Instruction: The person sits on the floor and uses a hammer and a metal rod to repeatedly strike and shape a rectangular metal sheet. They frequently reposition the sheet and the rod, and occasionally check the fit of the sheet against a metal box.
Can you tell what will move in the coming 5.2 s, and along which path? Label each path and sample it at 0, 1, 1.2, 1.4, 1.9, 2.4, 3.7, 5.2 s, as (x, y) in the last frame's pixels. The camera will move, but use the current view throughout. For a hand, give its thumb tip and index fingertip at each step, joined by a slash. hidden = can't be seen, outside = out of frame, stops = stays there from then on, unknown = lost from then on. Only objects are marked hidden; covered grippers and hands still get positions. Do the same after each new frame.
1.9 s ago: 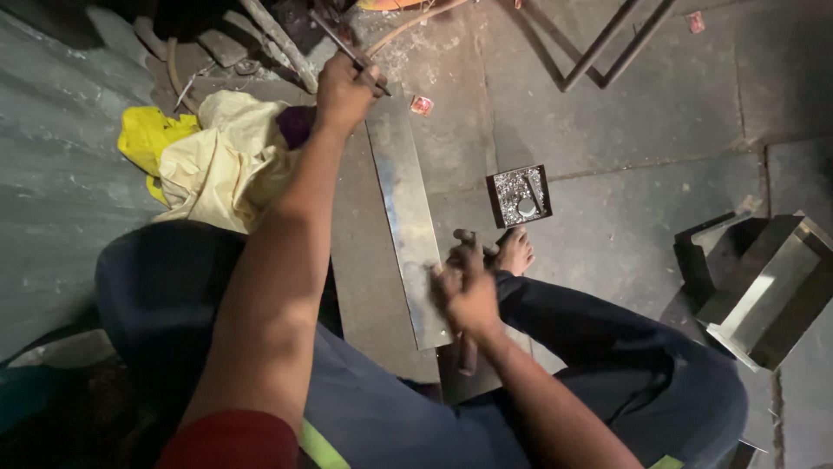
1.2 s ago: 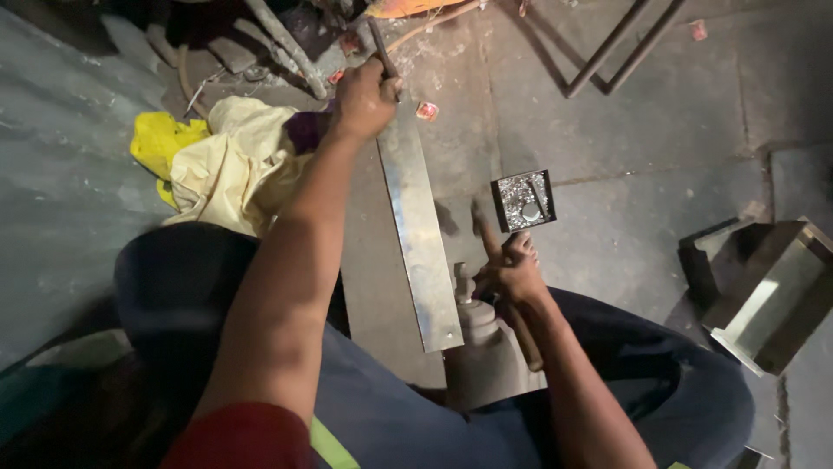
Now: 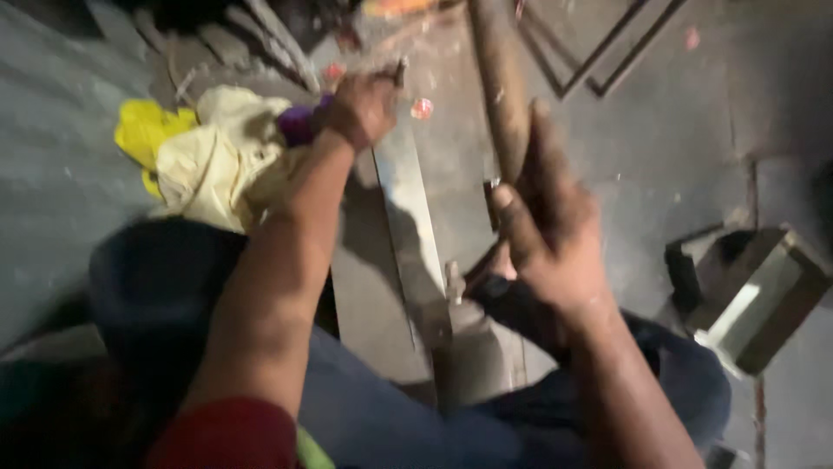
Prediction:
folded sheet metal tray: (409, 224) (409, 224) (409, 224) (409, 224) (409, 224) (409, 224) (409, 224) (431, 259)
ball-peen hammer with wooden handle: (508, 111) (475, 236) (463, 244) stops
metal punch rod: (398, 78) (371, 109) (323, 82) (315, 72) (323, 68) (322, 64) (327, 62) (405, 126)
left hand: (390, 101)/(391, 96) (385, 125)/(388, 116) (354, 92)/(351, 84) (343, 91)/(338, 86) (360, 82)/(349, 87) (357, 78)/(347, 77) (359, 84)/(357, 82) (419, 157)/(416, 162)
right hand: (505, 203)/(541, 127) (462, 244)/(478, 226) (458, 248)/(468, 242) (500, 219)/(504, 216) (504, 193)/(504, 189) (503, 191)/(505, 189) (494, 188)/(500, 191) (425, 168)/(437, 163)

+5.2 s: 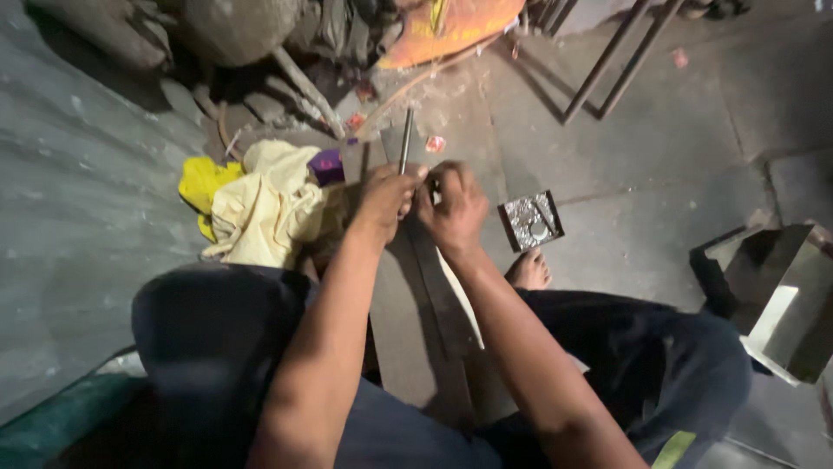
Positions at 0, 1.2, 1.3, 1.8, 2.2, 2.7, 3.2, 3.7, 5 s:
folded sheet metal tray: (437, 267) (434, 263) (437, 267) (462, 215) (459, 231) (455, 263) (458, 253) (457, 259) (457, 252)
metal punch rod: (405, 146) (364, 150) (361, 149) (418, 111) (417, 120) (435, 144) (426, 132) (423, 131) (418, 130)
left hand: (420, 173)/(418, 177) (389, 165)/(389, 164) (388, 163)/(390, 161) (440, 151)/(447, 150) (441, 157)/(451, 160) (450, 162)/(466, 159) (441, 164)/(455, 161) (445, 156)/(456, 151) (440, 153)/(451, 146)
right hand: (423, 181)/(433, 176) (404, 215)/(449, 166) (407, 216)/(451, 164) (449, 235)/(488, 166) (451, 250)/(489, 183) (443, 239)/(490, 159) (446, 228)/(498, 152) (443, 235)/(493, 156) (441, 238)/(486, 156)

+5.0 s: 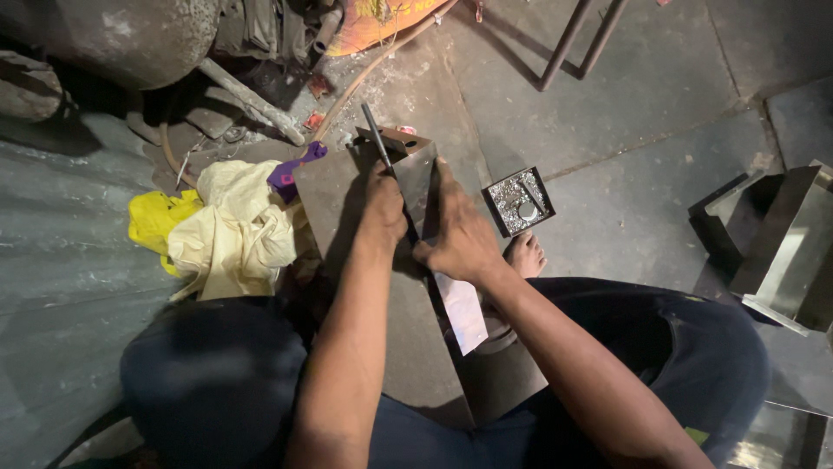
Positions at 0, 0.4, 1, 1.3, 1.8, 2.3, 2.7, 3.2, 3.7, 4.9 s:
folded sheet metal tray: (440, 261) (441, 262) (439, 265) (443, 268) (442, 273) (441, 273) (435, 260) (424, 256) (410, 260) (418, 265)
ball-peen hammer with wooden handle: (474, 258) (474, 258) (474, 258) (474, 258) (474, 258) (474, 258) (474, 258) (474, 258) (474, 258) (418, 165)
metal punch rod: (377, 141) (378, 142) (375, 141) (370, 144) (367, 142) (360, 145) (353, 132) (314, 149) (381, 177) (420, 214)
left hand: (405, 161)/(415, 151) (405, 158)/(415, 151) (407, 161)/(415, 150) (404, 168)/(412, 151) (399, 162)/(409, 146) (393, 167)/(402, 146) (374, 134)/(391, 138) (332, 148)/(346, 161) (383, 192)/(376, 190) (402, 218)/(391, 194)
right hand: (419, 251)/(450, 158) (420, 250)/(447, 159) (418, 252)/(447, 157) (419, 255)/(442, 158) (415, 253)/(439, 156) (414, 253)/(439, 154) (406, 239)/(422, 140) (388, 218)/(394, 138) (426, 201)/(434, 158) (439, 195)/(451, 180)

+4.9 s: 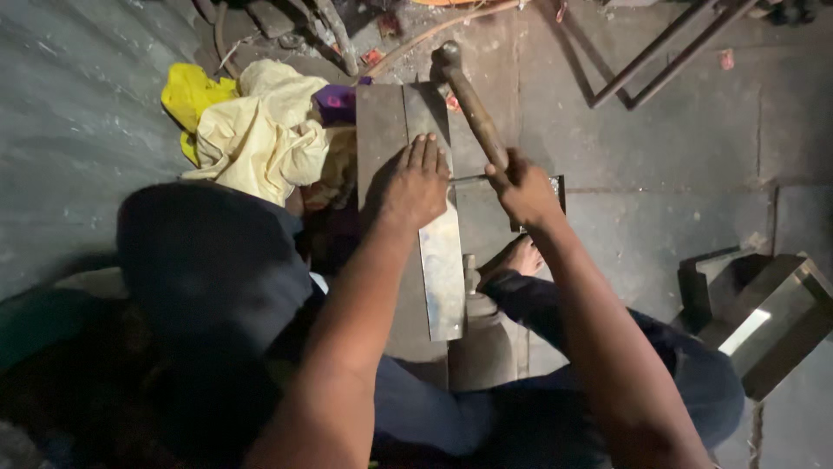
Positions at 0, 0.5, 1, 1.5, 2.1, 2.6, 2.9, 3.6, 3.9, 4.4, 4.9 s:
folded sheet metal tray: (437, 228) (438, 223) (435, 216) (436, 221) (438, 219) (442, 218) (500, 217) (593, 272) (552, 262) (496, 189) (455, 194)
ball-peen hammer with wooden handle: (484, 130) (540, 109) (602, 62) (535, 160) (484, 257) (497, 274) (507, 289) (552, 349) stops
metal punch rod: (458, 180) (453, 189) (452, 183) (449, 191) (449, 183) (422, 123) (458, 131) (561, 341) (496, 307) (466, 151) (440, 189)
left hand: (441, 177)/(437, 149) (433, 200)/(435, 152) (433, 195)/(432, 153) (428, 186)/(434, 152) (425, 188)/(433, 156) (421, 146)/(424, 141) (477, 143)/(477, 153) (524, 320)/(537, 317) (481, 306)/(488, 297) (483, 176)/(462, 189) (450, 218)/(448, 212)
right hand: (492, 167)/(504, 159) (543, 158)/(541, 157) (580, 146)/(557, 144) (533, 175)/(531, 193) (458, 201)/(461, 190) (422, 252)/(484, 185) (492, 241)/(556, 186) (748, 272)/(663, 214) (581, 277)/(614, 214) (482, 283)/(559, 216) (478, 205)/(496, 187)

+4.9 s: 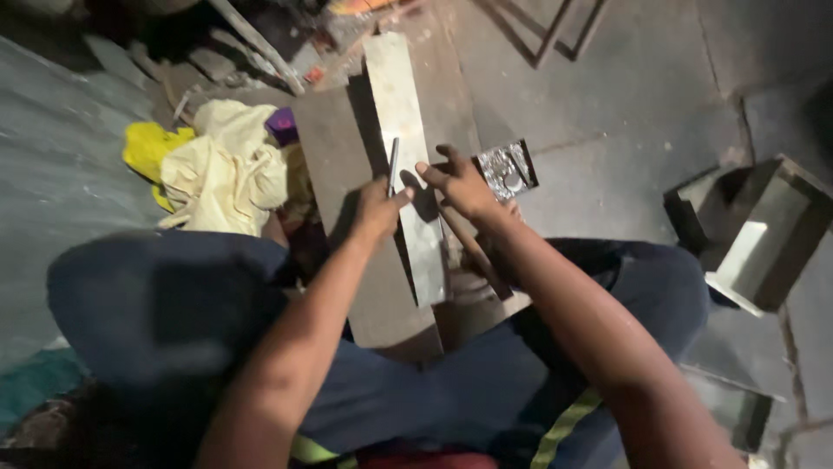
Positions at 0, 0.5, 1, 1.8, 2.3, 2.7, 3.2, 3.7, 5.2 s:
folded sheet metal tray: (407, 169) (411, 200) (435, 182) (417, 178) (411, 190) (402, 193) (397, 196) (391, 194) (391, 194)
ball-peen hammer with wooden handle: (471, 245) (471, 245) (471, 245) (471, 245) (471, 245) (471, 245) (471, 245) (471, 245) (425, 73)
metal punch rod: (393, 169) (396, 194) (317, 151) (292, 115) (291, 64) (304, 67) (317, 54) (315, 53) (362, 64)
left hand: (410, 193)/(407, 189) (394, 219)/(396, 222) (334, 182)/(335, 191) (327, 118)/(327, 129) (324, 68)/(324, 66) (334, 71)/(328, 65) (342, 63)/(336, 58) (338, 65)/(332, 60) (357, 79)/(360, 71)
right hand: (421, 168)/(440, 150) (397, 199)/(432, 155) (421, 193)/(453, 152) (401, 194)/(438, 134) (389, 196)/(433, 146) (383, 208)/(427, 153) (379, 209)/(420, 160) (440, 187)/(465, 173) (442, 137)/(454, 83)

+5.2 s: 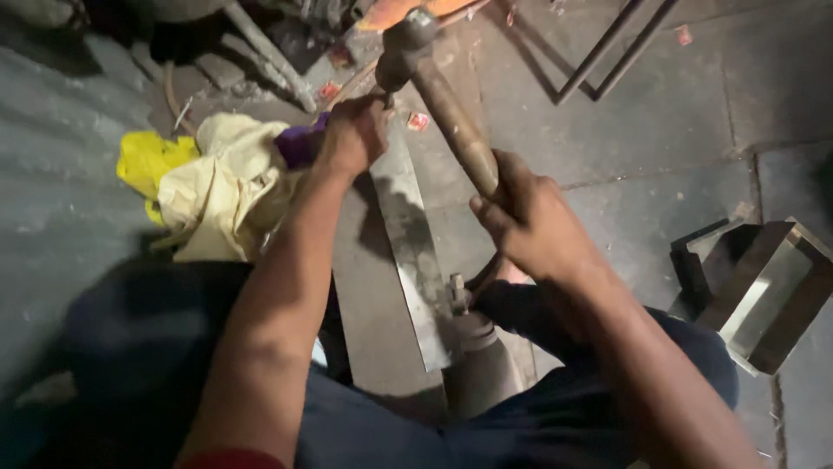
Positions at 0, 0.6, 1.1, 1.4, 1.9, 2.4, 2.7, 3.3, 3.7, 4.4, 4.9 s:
folded sheet metal tray: (406, 234) (406, 234) (406, 234) (406, 234) (406, 234) (406, 234) (406, 214) (431, 252) (459, 262) (675, 295) (599, 359)
ball-peen hammer with wooden handle: (462, 137) (522, 182) (466, 225) (469, 246) stops
metal punch rod: (388, 99) (378, 108) (360, 108) (353, 109) (339, 114) (370, 101) (336, 96) (395, 169) (440, 172) (581, 235) (725, 381)
left hand: (381, 114)/(385, 106) (379, 115)/(376, 111) (378, 113)/(380, 109) (369, 115)/(372, 116) (371, 111)/(369, 107) (394, 107)/(388, 108) (352, 125)/(341, 120) (423, 194)/(405, 191) (465, 199)/(450, 201) (608, 269)/(580, 266) (682, 399)/(663, 356)
right hand: (475, 206)/(492, 150) (502, 220)/(511, 198) (463, 238)/(472, 227) (514, 227)/(513, 221) (503, 210)/(504, 209) (441, 198)/(443, 191) (433, 208)/(433, 202) (451, 219)/(450, 214) (484, 237)/(482, 233) outside outside/(631, 464)

